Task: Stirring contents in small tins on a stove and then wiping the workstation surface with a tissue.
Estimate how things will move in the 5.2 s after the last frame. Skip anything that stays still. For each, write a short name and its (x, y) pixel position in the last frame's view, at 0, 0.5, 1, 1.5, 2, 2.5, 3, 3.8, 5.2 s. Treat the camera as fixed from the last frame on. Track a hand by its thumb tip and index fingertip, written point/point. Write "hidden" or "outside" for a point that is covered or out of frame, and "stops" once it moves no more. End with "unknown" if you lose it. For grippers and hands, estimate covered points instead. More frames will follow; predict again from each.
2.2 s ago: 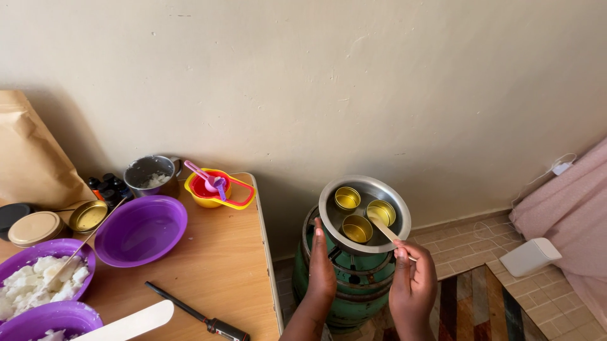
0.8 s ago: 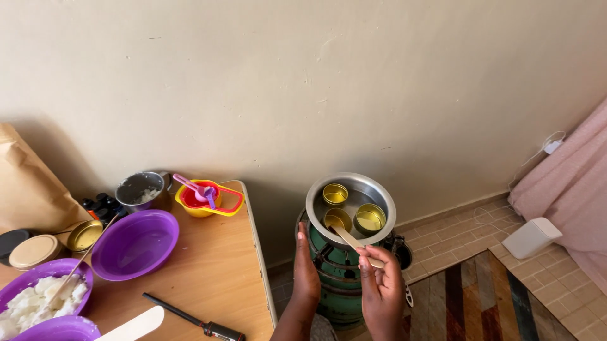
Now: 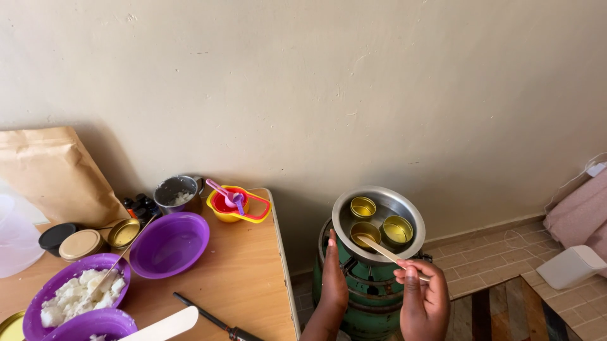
wooden stirring stick: (389, 256) (385, 243) (388, 241) (379, 239) (386, 244) (386, 251) (381, 250) stops
right hand: (411, 271)/(406, 263) (404, 249)/(397, 244) (410, 251)/(404, 244) (395, 246)/(388, 242) (408, 256)/(404, 249) (406, 262)/(402, 257) (402, 269)/(394, 261) stops

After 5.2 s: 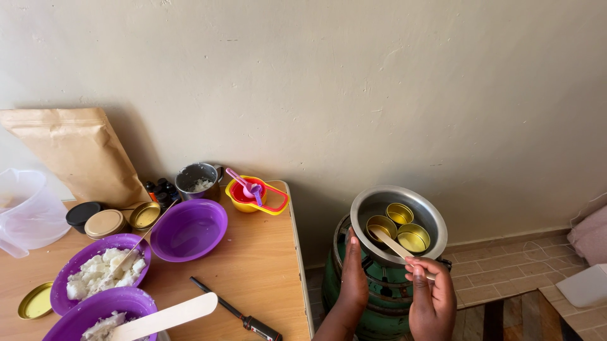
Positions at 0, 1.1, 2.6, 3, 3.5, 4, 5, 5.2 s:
right hand: (420, 269)/(412, 261) (427, 273)/(420, 264) (412, 263)/(403, 257) (412, 264)/(403, 258) (412, 265)/(403, 259) (410, 265)/(402, 259) (406, 266)/(398, 259) (406, 265)/(397, 258)

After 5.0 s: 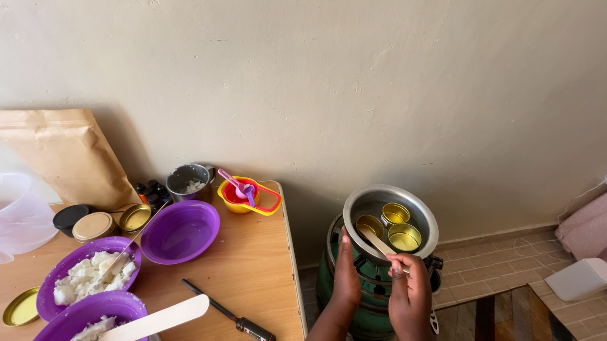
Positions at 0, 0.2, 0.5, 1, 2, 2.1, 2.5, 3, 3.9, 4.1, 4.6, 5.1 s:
wooden stirring stick: (382, 247) (382, 247) (383, 247) (383, 248) (383, 250) (384, 250) (387, 248) (425, 247) (431, 233) (427, 240) (422, 245) (418, 245)
small gold tin: (396, 214) (396, 214) (396, 214) (396, 214) (396, 214) (396, 214) (396, 214) (396, 214) (402, 212) (406, 217) (410, 231) (404, 229)
small gold tin: (368, 227) (369, 226) (371, 227) (369, 227) (370, 228) (370, 229) (368, 226) (388, 206) stops
small gold tin: (404, 238) (404, 238) (404, 238) (404, 238) (404, 238) (404, 238) (404, 238) (402, 240) (381, 232) stops
right hand: (397, 264)/(390, 257) (398, 263)/(388, 256) (398, 265)/(390, 257) (398, 265)/(388, 258) (398, 267)/(388, 259) (398, 267)/(390, 260) (403, 267)/(394, 258) (453, 261)/(450, 254) (451, 249)/(449, 244) (445, 254)/(441, 247) (437, 256)/(433, 251) (432, 255)/(425, 250)

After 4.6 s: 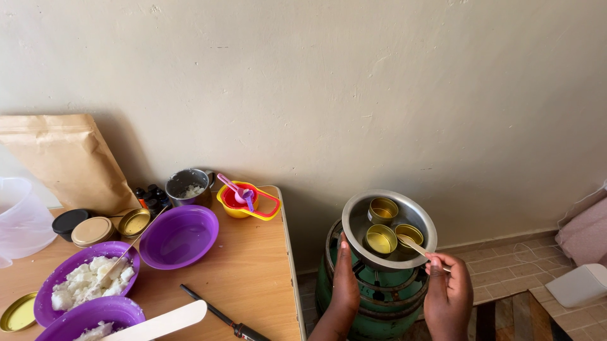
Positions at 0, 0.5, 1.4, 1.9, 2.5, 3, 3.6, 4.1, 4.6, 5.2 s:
wooden stirring stick: (420, 250) (416, 250) (414, 250) (414, 248) (393, 251) (389, 250) (424, 244) (429, 253) (420, 257) (413, 257)
small gold tin: (409, 236) (403, 234) (401, 234) (408, 236) (408, 236) (408, 236) (408, 236) (403, 243) (396, 243) (390, 243)
small gold tin: (380, 240) (380, 240) (380, 240) (380, 240) (374, 232) (372, 228) (368, 223) stops
right hand: (436, 261)/(431, 255) (431, 260)/(423, 255) (428, 262)/(422, 256) (437, 270)/(432, 261) (408, 262)/(400, 256) (405, 261)/(395, 257) (451, 260)/(448, 253) (461, 266)/(459, 260) (442, 262)/(437, 254) (433, 261)/(425, 255)

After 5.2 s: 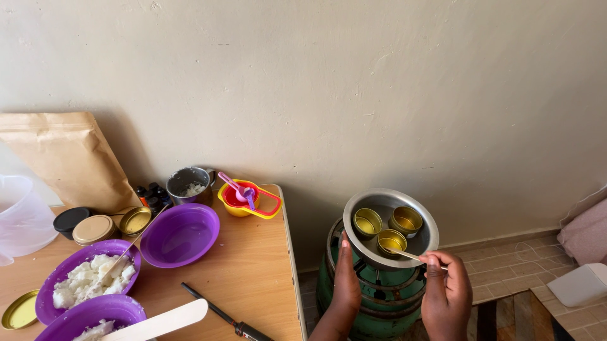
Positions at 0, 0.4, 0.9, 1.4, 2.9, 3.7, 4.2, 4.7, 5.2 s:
wooden stirring stick: (414, 257) (411, 255) (407, 255) (419, 247) (418, 273) (334, 299) (250, 300) (233, 299) (233, 299)
left hand: (343, 243)/(343, 231) (344, 243)/(343, 231) (344, 243)/(343, 231) (344, 243)/(343, 231) (345, 253)/(338, 237) (296, 297)/(296, 284) (228, 329)/(221, 305) (242, 339)/(242, 313) outside
right hand: (435, 260)/(427, 255) (430, 260)/(424, 255) (427, 260)/(420, 256) (445, 263)/(443, 254) (450, 294)/(445, 282) (359, 328)/(362, 312) (276, 318)/(276, 302) (281, 319)/(279, 298) outside

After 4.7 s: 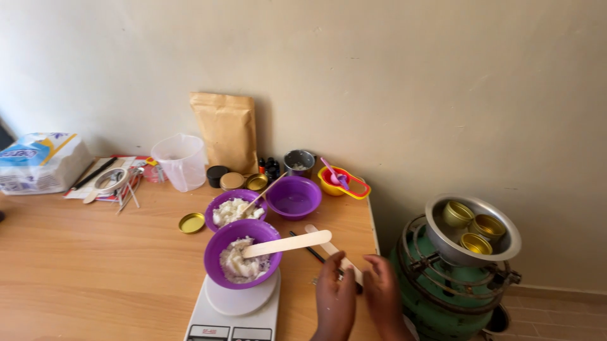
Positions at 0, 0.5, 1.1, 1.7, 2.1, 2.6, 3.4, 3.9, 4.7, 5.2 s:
white paper tissue: hidden hidden hidden hidden hidden hidden (7, 126) (21, 106) (281, 237) (327, 265)
white paper tissue: hidden hidden hidden hidden hidden hidden hidden outside (220, 179) hidden
blue and white tissue pack: (43, 163) (43, 163) (43, 163) (43, 163) (20, 119) (26, 116) (18, 120) stops
left hand: (348, 268)/(345, 254) (296, 273)/(304, 291) (72, 200)/(84, 208) (17, 167)/(10, 162) (28, 157)/(35, 160) (50, 162)/(55, 164) outside outside (184, 208)/(198, 194) unknown
right hand: (368, 272)/(367, 257) (337, 255)/(335, 245) (154, 168)/(154, 172) (105, 168)/(111, 174) (114, 180)/(118, 185) (112, 183)/(115, 188) (106, 181)/(110, 190) (128, 170)/(132, 176) (303, 190)/(298, 189) unknown

